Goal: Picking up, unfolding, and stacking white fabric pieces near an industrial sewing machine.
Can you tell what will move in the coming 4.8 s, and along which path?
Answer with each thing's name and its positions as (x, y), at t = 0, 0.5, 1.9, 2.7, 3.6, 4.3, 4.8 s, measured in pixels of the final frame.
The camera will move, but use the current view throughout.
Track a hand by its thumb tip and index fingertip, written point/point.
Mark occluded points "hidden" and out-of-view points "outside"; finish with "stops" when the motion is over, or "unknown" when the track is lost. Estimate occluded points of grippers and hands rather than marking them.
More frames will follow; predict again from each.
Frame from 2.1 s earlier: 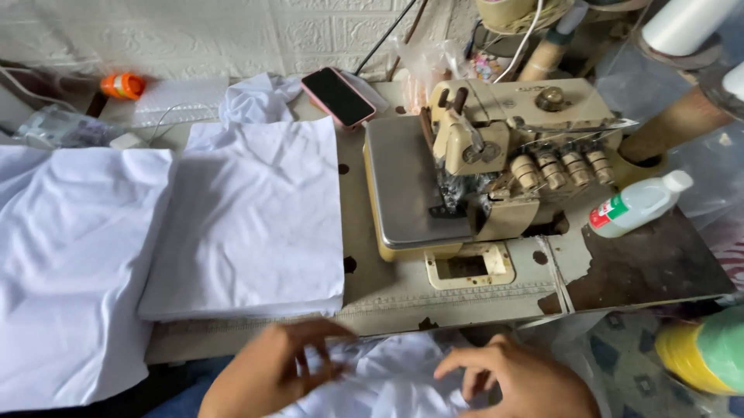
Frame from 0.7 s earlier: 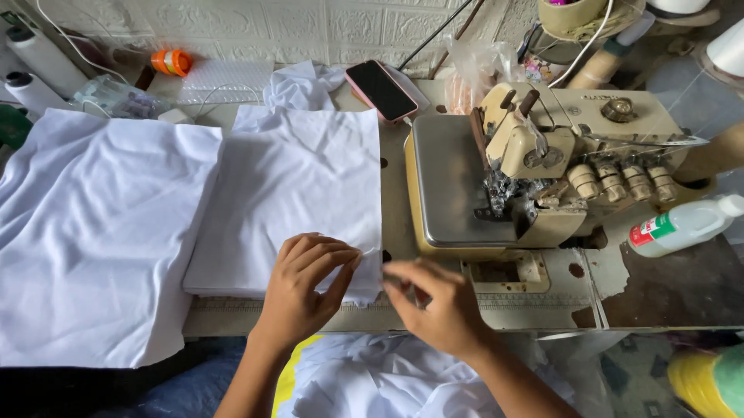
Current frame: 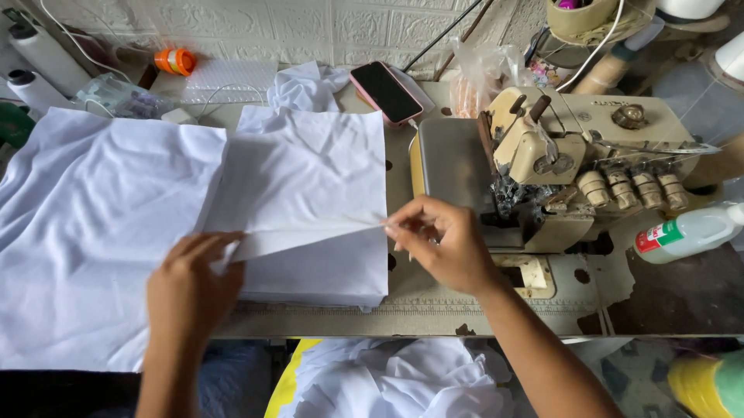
white fabric piece: (305, 192) (348, 115) (404, 276) (458, 303) (480, 318) (462, 225) (475, 289)
left hand: (230, 260)/(242, 237) (188, 149)/(178, 110) (503, 257)/(491, 211) (406, 300)/(388, 310) (455, 384)/(450, 361) (466, 257)/(465, 249) (501, 391)/(515, 347)
right hand: (390, 234)/(389, 232) (545, 113)/(568, 104) (520, 268)/(513, 265) (496, 353)/(492, 348) (519, 370)/(524, 387) (522, 228)/(518, 229) (521, 259)/(502, 270)

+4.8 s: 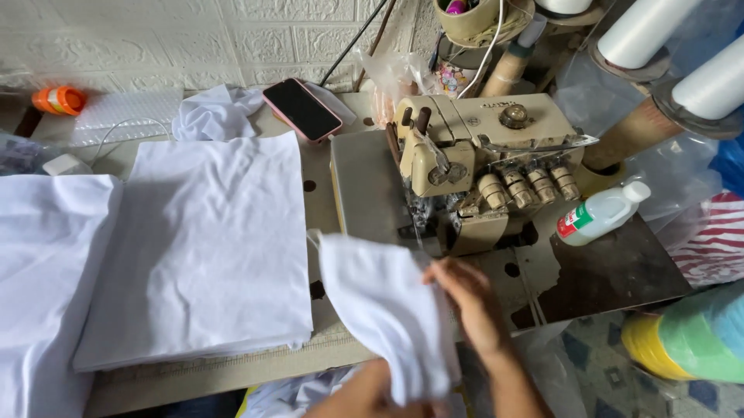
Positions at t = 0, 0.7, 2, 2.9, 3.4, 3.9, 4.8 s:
white fabric piece: (389, 311) (463, 331) (358, 347) (343, 336) (387, 362) (407, 355) (361, 241)
left hand: (427, 413)/(442, 361) (360, 322)/(363, 322) (308, 256)/(290, 222) (417, 268)/(402, 226) (362, 339)/(338, 350) (391, 410)/(396, 391) (369, 275)/(370, 262)
right hand: (440, 268)/(426, 281) (578, 289)/(558, 279) (435, 281)/(441, 285) (430, 357)/(427, 344) (444, 357)/(442, 350) (458, 384)/(468, 395) (437, 237)/(436, 235)

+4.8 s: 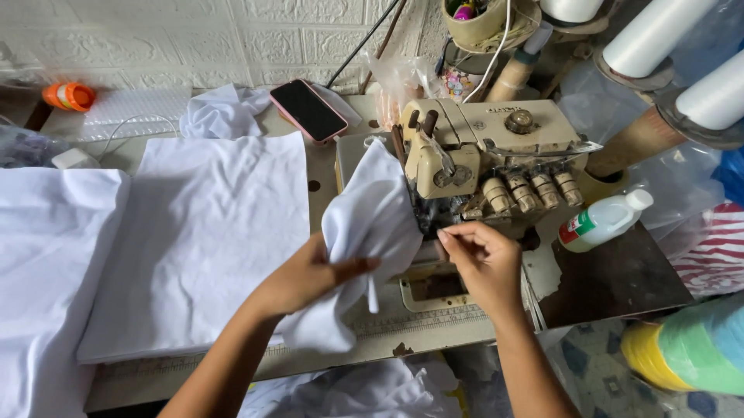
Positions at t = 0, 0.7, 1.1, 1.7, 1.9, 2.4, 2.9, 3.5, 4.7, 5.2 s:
white fabric piece: (366, 238) (438, 314) (444, 355) (405, 324) (396, 322) (396, 326) (368, 403) (384, 287) (363, 254) (399, 317)
left hand: (373, 271)/(374, 259) (403, 348)/(397, 337) (404, 354)/(389, 376) (375, 278)/(385, 241) (413, 354)/(408, 324) (399, 369)/(398, 360) outside (387, 216)/(386, 214) (360, 272)/(360, 270) (359, 302)/(342, 306)
right hand: (441, 236)/(440, 234) (460, 241)/(454, 247) (509, 294)/(495, 300) (430, 343)/(415, 325) (433, 350)/(421, 350) (444, 352)/(433, 344) outside (413, 304)/(440, 236) (439, 277)/(417, 274) outside/(407, 388)

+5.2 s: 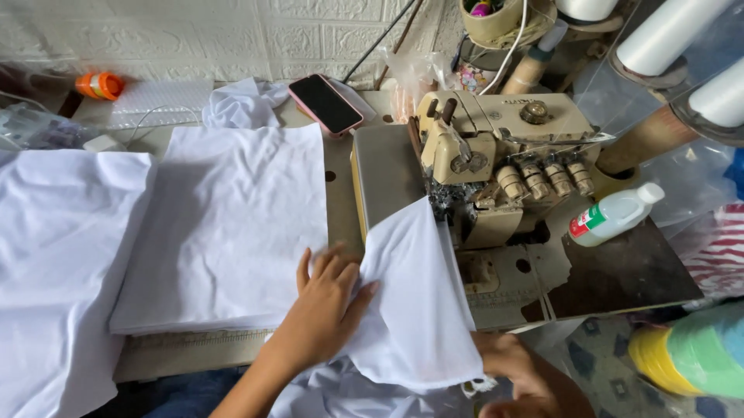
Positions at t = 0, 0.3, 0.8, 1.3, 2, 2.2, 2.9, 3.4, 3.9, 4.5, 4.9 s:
white fabric piece: (413, 302) (388, 307) (394, 270) (400, 272) (404, 271) (399, 271) (361, 251) (392, 305) outside stops
left hand: (373, 288)/(357, 292) (344, 262)/(320, 281) (326, 243)/(320, 273) (332, 265)/(338, 269) (356, 318)/(353, 295) (346, 328)/(337, 300) (345, 307)/(327, 296) (357, 355)/(367, 321) (303, 329)/(309, 306) (304, 315)/(308, 313) (305, 308)/(306, 305)
right hand: (484, 409)/(420, 368) (499, 415)/(453, 373) (464, 365)/(421, 342) (453, 353)/(428, 335) (465, 385)/(469, 342) (454, 381)/(463, 369) (388, 276)/(383, 239) (458, 273)/(450, 257) (428, 401)/(455, 373) (375, 372)/(388, 363) (331, 317)/(329, 313)

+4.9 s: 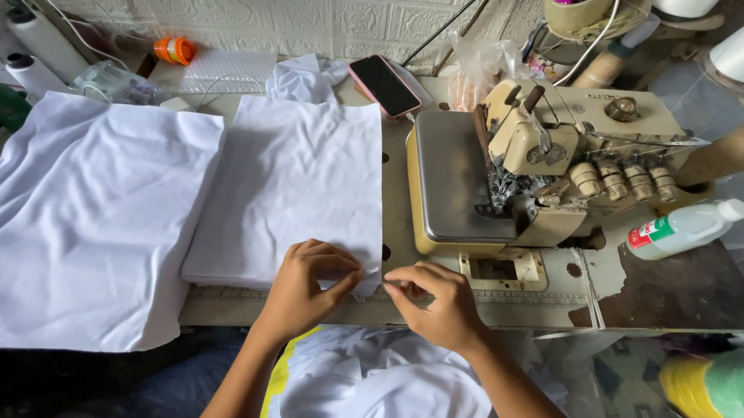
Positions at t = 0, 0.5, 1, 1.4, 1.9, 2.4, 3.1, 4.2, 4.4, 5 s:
white fabric piece: (293, 192) (294, 191) (293, 192) (293, 192) (294, 192) (293, 192) (294, 189) (354, 145) (426, 294) (389, 287)
left hand: (363, 275)/(362, 272) (361, 275)/(364, 275) (358, 267)/(356, 273) (360, 269)/(357, 275) (361, 270)/(359, 273) (358, 261)/(354, 271) (342, 226)/(345, 233) (125, 187)/(133, 201) (267, 237)/(264, 278) (488, 252)/(492, 213)
right hand: (388, 287)/(388, 282) (386, 275)/(377, 276) (389, 277)/(378, 281) (380, 268)/(370, 271) (381, 270)/(374, 272) (379, 273)/(372, 282) (357, 242)/(346, 214) (688, 164)/(719, 140) (673, 261)/(684, 238) (502, 233)/(500, 221)

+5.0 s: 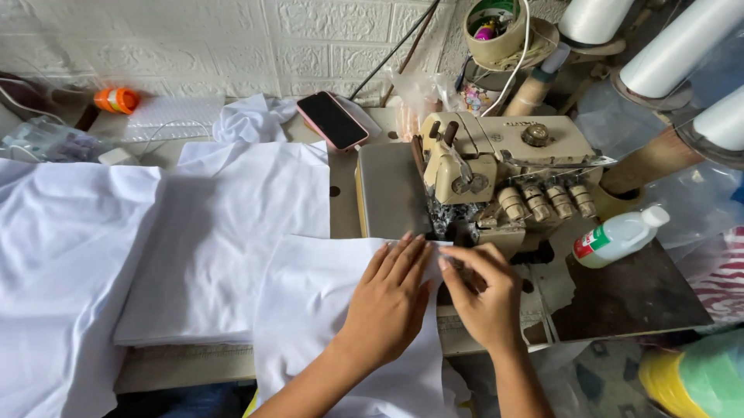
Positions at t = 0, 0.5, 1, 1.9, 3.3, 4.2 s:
white fabric piece: (343, 325) (348, 320) (361, 340) (414, 342) (442, 302) (391, 360)
left hand: (430, 283)/(431, 244) (436, 269)/(425, 230) (398, 280)/(349, 223) (397, 399)/(419, 377) (433, 356)/(426, 339) (377, 277)/(383, 280)
right hand: (442, 263)/(440, 251) (434, 316)/(439, 295) (445, 360)/(444, 354) (461, 366)/(465, 370) (485, 249)/(477, 255) (501, 320)/(466, 285)

